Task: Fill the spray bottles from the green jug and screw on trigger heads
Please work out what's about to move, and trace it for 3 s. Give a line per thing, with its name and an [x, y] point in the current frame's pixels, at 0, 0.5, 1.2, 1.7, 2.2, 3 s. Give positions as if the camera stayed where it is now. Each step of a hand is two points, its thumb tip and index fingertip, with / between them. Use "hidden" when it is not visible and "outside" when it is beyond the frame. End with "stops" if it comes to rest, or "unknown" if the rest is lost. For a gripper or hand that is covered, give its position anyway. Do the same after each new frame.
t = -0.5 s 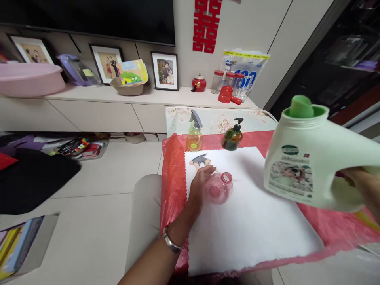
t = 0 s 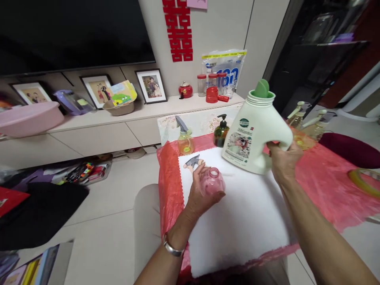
pale green detergent jug: [255, 133] [249, 139] [251, 136] stops
grey and peach trigger head: [192, 162] [192, 162] [192, 162] [192, 162] [225, 126] [262, 128]
left hand: [224, 194]/[205, 165] [207, 176]/[199, 162] [221, 191]/[211, 171] [220, 190]/[212, 171] [217, 188]/[208, 168] [218, 190]/[213, 170]
right hand: [270, 141]/[273, 143] [261, 148]/[262, 148] [213, 166]/[212, 166] [208, 170]/[213, 171] [228, 149]/[228, 154] [223, 157]/[225, 162]

